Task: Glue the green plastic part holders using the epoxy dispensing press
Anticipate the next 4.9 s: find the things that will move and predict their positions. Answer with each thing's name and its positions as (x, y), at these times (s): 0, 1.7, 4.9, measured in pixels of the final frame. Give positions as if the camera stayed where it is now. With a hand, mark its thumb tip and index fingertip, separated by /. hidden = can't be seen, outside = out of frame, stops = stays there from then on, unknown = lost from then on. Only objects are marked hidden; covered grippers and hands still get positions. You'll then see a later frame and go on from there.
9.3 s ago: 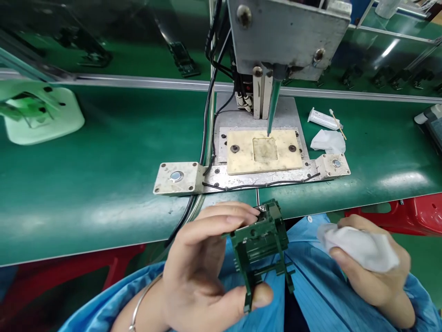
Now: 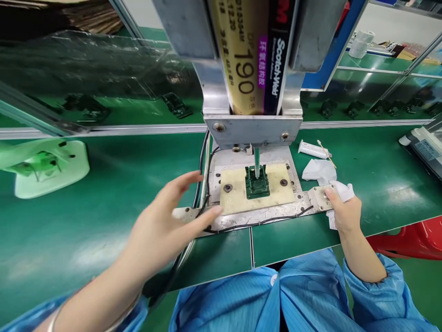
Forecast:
green plastic part holder: (257, 183) (261, 301) (142, 178)
crumpled white wiping cloth: (340, 199) (371, 308) (348, 212)
left hand: (217, 205)/(200, 176) outside/(257, 274) (146, 183)/(139, 179)
right hand: (324, 189)/(328, 184) (338, 318)/(341, 290) (337, 206)/(337, 209)

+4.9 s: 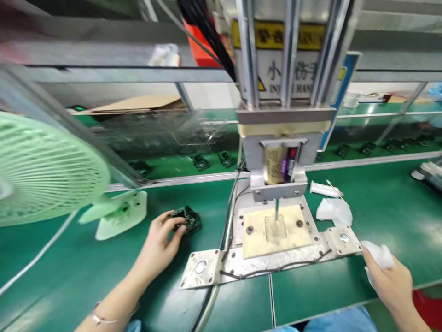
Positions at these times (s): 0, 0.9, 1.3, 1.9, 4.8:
green plastic part holder: (187, 221) (277, 223) stops
crumpled white wiping cloth: (378, 258) (377, 258) (359, 244) (359, 244) (365, 242)
left hand: (191, 226)/(184, 222) (282, 232)/(271, 206) (222, 243)/(218, 230) (207, 249)/(209, 240) (216, 251)/(211, 244)
right hand: (363, 251)/(365, 254) (363, 247)/(362, 249) (344, 231)/(345, 227) (342, 229)/(342, 225) (346, 229)/(352, 224)

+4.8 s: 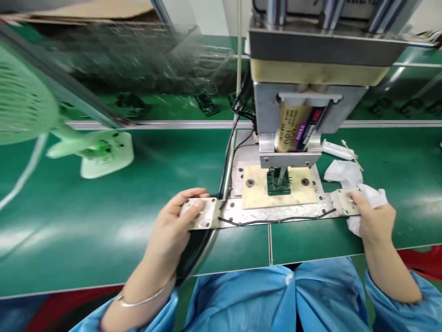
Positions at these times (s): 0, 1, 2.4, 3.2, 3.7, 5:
green plastic part holder: (278, 182) (278, 182) outside (290, 304) (279, 302) hidden
crumpled white wiping cloth: (367, 205) (366, 205) (328, 331) (325, 317) (367, 313) hidden
left hand: (209, 199)/(204, 192) (268, 204)/(257, 158) (307, 329)/outside outside/(304, 267) outside/(261, 273) unknown

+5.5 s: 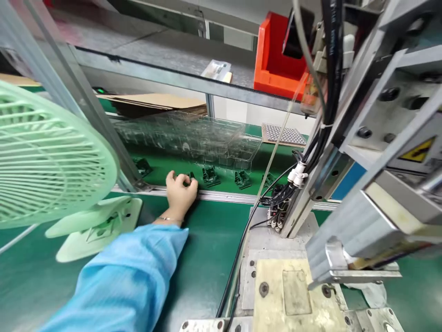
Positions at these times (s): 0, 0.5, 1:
green plastic part holder: (187, 180) (187, 255) (303, 319)
left hand: (196, 177)/(191, 183) (192, 260)/(184, 250) (319, 323)/(295, 282)

